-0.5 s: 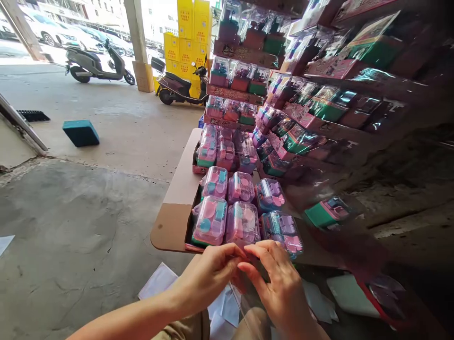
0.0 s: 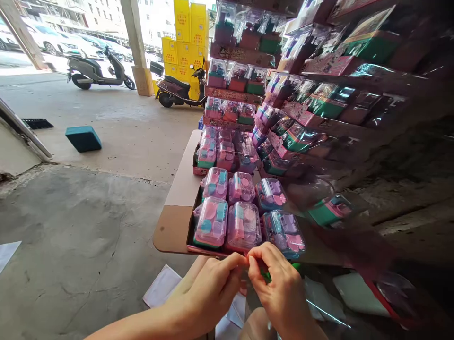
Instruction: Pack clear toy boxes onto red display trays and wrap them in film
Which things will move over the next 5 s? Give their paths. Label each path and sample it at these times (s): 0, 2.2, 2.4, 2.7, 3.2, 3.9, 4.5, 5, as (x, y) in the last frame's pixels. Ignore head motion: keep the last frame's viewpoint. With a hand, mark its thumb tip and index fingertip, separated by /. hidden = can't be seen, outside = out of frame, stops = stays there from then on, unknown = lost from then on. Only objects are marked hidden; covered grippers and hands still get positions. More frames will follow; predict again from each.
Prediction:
clear plastic film sheet: (247, 297) (269, 239) (245, 214) (245, 179) (236, 197) (241, 205) (216, 184) (233, 195)
left hand: (243, 269)/(249, 278) (272, 163)/(266, 185) (205, 122)/(208, 148) (179, 141)/(189, 159) (191, 173)/(194, 190) (185, 188)/(190, 205) (233, 203)/(227, 222) (239, 212)/(243, 234)

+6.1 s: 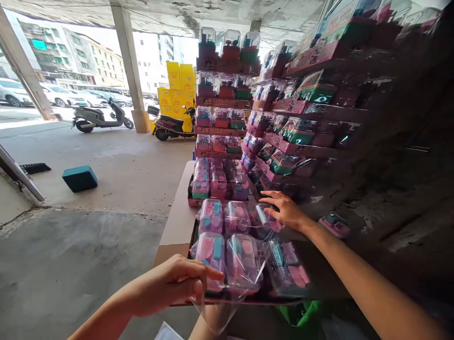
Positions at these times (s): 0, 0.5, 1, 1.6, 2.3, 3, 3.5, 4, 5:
clear plastic film sheet: (234, 255) (239, 257) (244, 258) (249, 265) (250, 258) (244, 239) (243, 240) (241, 242) (241, 248)
clear toy box with green base: (333, 228) (333, 228) (333, 228) (333, 228) (334, 234) (330, 225) (325, 178) (292, 179) (265, 205)
left hand: (208, 284)/(208, 311) (201, 336)/(221, 296) outside/(227, 285) (160, 339)/(222, 274) (246, 256)/(262, 241) (254, 189)/(252, 193) unknown
right hand: (264, 209)/(256, 206) (299, 257)/(289, 274) (329, 305)/(301, 314) (325, 330)/outside (330, 232)/(329, 220) (343, 230)/(330, 211) (336, 181)/(336, 159) (305, 175)/(303, 153) (271, 198)/(260, 172)

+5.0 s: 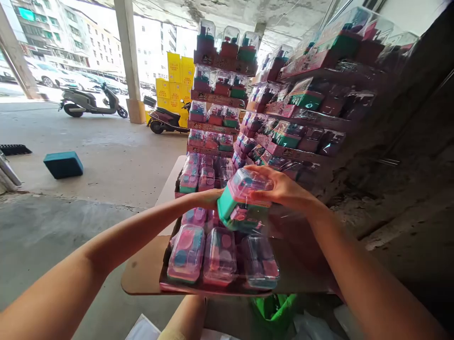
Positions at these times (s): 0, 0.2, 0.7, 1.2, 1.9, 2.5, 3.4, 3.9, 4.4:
left hand: (233, 212)/(240, 190) (225, 219)/(225, 187) (212, 223)/(205, 193) (165, 273)/(156, 286) (175, 221)/(176, 218) unknown
right hand: (250, 194)/(244, 169) (250, 194)/(248, 172) (272, 191)/(273, 177) (263, 296)/(255, 290) (290, 292)/(289, 294) (282, 292)/(277, 307) (286, 296)/(279, 309) (274, 293)/(272, 294) (266, 292)/(266, 291)

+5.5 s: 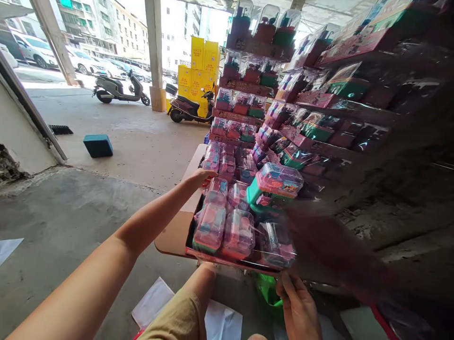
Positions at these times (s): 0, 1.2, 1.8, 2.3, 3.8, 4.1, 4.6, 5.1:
left hand: (222, 171)/(216, 175) (200, 257)/(196, 259) (201, 256)/(197, 260) (200, 256)/(197, 259) (198, 256)/(196, 260) (199, 255)/(196, 260) (199, 254)/(196, 259) (193, 247)/(187, 243)
right hand: (283, 272)/(282, 276) (279, 274)/(275, 277) (280, 274)/(275, 279) (280, 272)/(277, 280) (273, 274)/(273, 277) stops

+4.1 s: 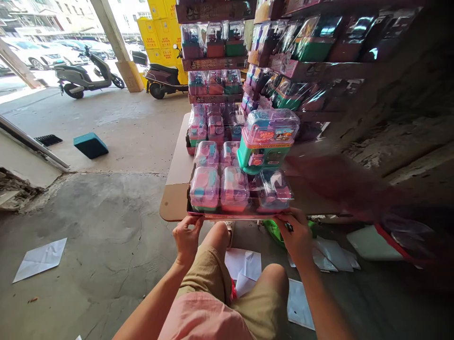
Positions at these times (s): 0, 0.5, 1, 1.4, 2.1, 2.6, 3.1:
left hand: (203, 216)/(202, 221) (203, 216)/(202, 221) (197, 212)/(190, 209) (195, 209)/(197, 211) (197, 210)/(196, 213) (200, 211)/(195, 213) (202, 211)/(196, 212)
right hand: (276, 217)/(276, 220) (274, 217)/(274, 219) (273, 217)/(274, 219) (276, 215)/(280, 214) (264, 215)/(277, 211) (268, 213)/(283, 209) (223, 233)/(219, 219)

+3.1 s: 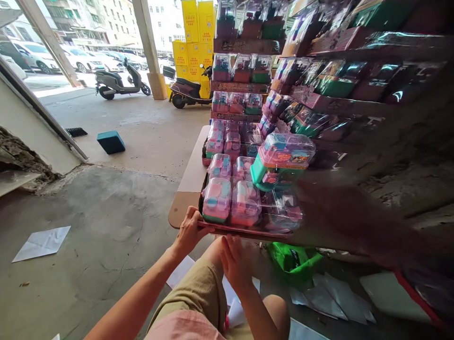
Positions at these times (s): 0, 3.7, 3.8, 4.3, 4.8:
clear plastic film sheet: (246, 196) (243, 205) (240, 206) (246, 200) (245, 198)
clear toy box with green base: (282, 161) (259, 157) (264, 161) (270, 164) (270, 160)
red display tray of six toy boxes: (246, 198) (241, 208) (240, 210) (246, 202) (244, 200)
left hand: (208, 224)/(202, 224) (245, 185)/(220, 145) (210, 214)/(190, 187) (205, 218)/(210, 185) (208, 217)/(204, 213)
right hand: (226, 250)/(224, 234) (288, 200)/(283, 198) (289, 212)/(286, 209) (283, 235)/(284, 230) (278, 239)/(277, 242)

